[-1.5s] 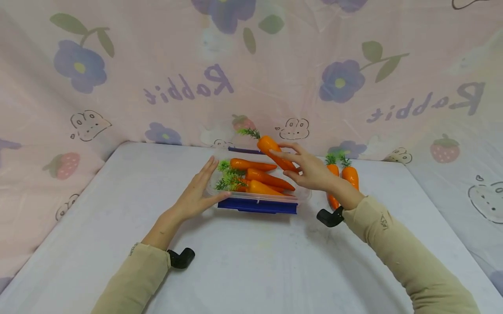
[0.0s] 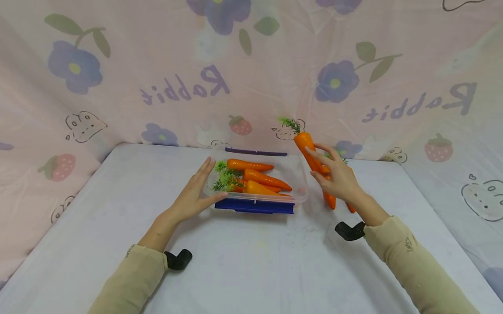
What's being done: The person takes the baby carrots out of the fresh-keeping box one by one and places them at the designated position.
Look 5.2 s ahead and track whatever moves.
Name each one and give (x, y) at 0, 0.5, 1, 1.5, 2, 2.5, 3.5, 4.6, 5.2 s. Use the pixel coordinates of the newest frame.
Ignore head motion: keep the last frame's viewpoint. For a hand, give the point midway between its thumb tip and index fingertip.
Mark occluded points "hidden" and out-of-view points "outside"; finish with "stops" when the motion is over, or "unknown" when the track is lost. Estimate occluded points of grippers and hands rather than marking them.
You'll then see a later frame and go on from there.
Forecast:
orange toy carrot with green leaves: (312, 155) (323, 161) (333, 164) (343, 168) (354, 169) (363, 174) (366, 183) stops
right hand: (312, 161) (323, 167) (332, 170) (344, 173) (355, 174) (363, 178) (369, 188) (370, 187) (374, 175)

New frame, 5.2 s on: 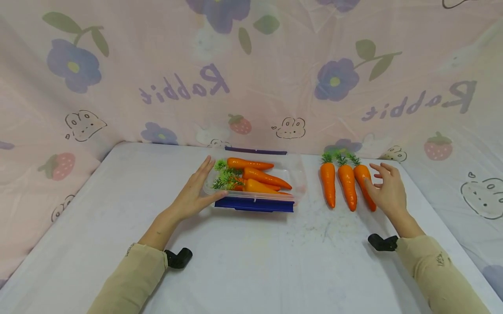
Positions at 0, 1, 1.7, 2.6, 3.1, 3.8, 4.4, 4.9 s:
right hand: (374, 173) (354, 165) (341, 165) (320, 164) (305, 171) (294, 178) (290, 180) (282, 180)

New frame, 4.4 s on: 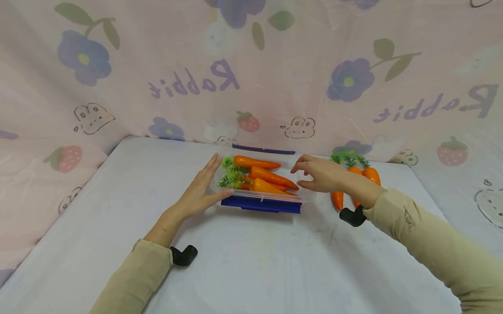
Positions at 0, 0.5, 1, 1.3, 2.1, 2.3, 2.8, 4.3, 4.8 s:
orange toy carrot with green leaves: (272, 177) (272, 177) (272, 177) (271, 177) (271, 177) (271, 177) (272, 175) (275, 164) (279, 161)
right hand: (298, 181) (289, 181) (278, 180) (275, 181) (274, 183) (275, 183) (275, 182) (281, 173) (285, 170)

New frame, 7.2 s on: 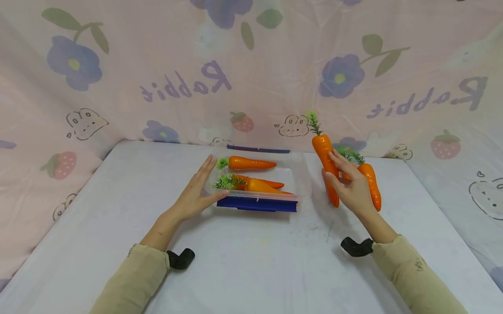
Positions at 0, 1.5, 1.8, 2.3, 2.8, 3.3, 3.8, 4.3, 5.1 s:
orange toy carrot with green leaves: (327, 156) (353, 172) (361, 174) (375, 176) (383, 176) (385, 177) (383, 181) stops
right hand: (331, 165) (358, 177) (366, 179) (381, 180) (389, 181) (392, 183) (389, 185) (393, 180) (382, 171)

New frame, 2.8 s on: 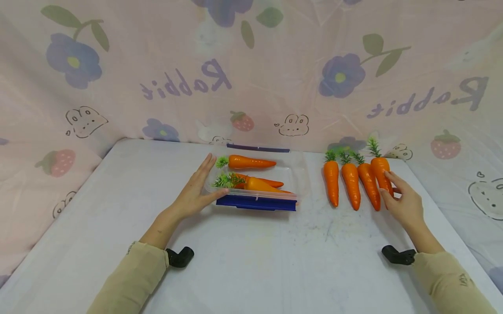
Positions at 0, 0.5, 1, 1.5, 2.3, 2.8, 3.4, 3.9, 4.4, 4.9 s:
right hand: (388, 180) (391, 182) (389, 185) (392, 179) (382, 170) (366, 167) (350, 166) (337, 165) (323, 161) (303, 160)

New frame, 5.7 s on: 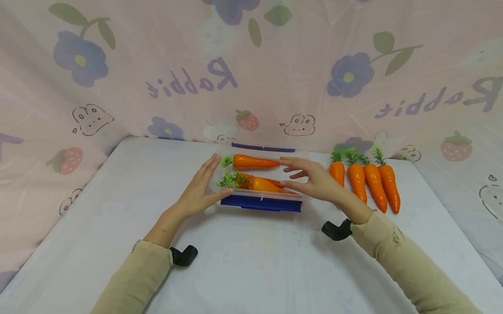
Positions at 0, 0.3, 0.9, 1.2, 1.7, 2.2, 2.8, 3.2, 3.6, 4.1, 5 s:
yellow-orange toy carrot with green leaves: (269, 186) (269, 186) (269, 186) (269, 186) (267, 185) (267, 186) (266, 186) (266, 184) (271, 178) (279, 162) (309, 153)
right hand: (282, 173) (277, 180) (275, 186) (275, 188) (273, 187) (273, 187) (272, 185) (272, 185) (274, 181) (282, 165) (314, 155)

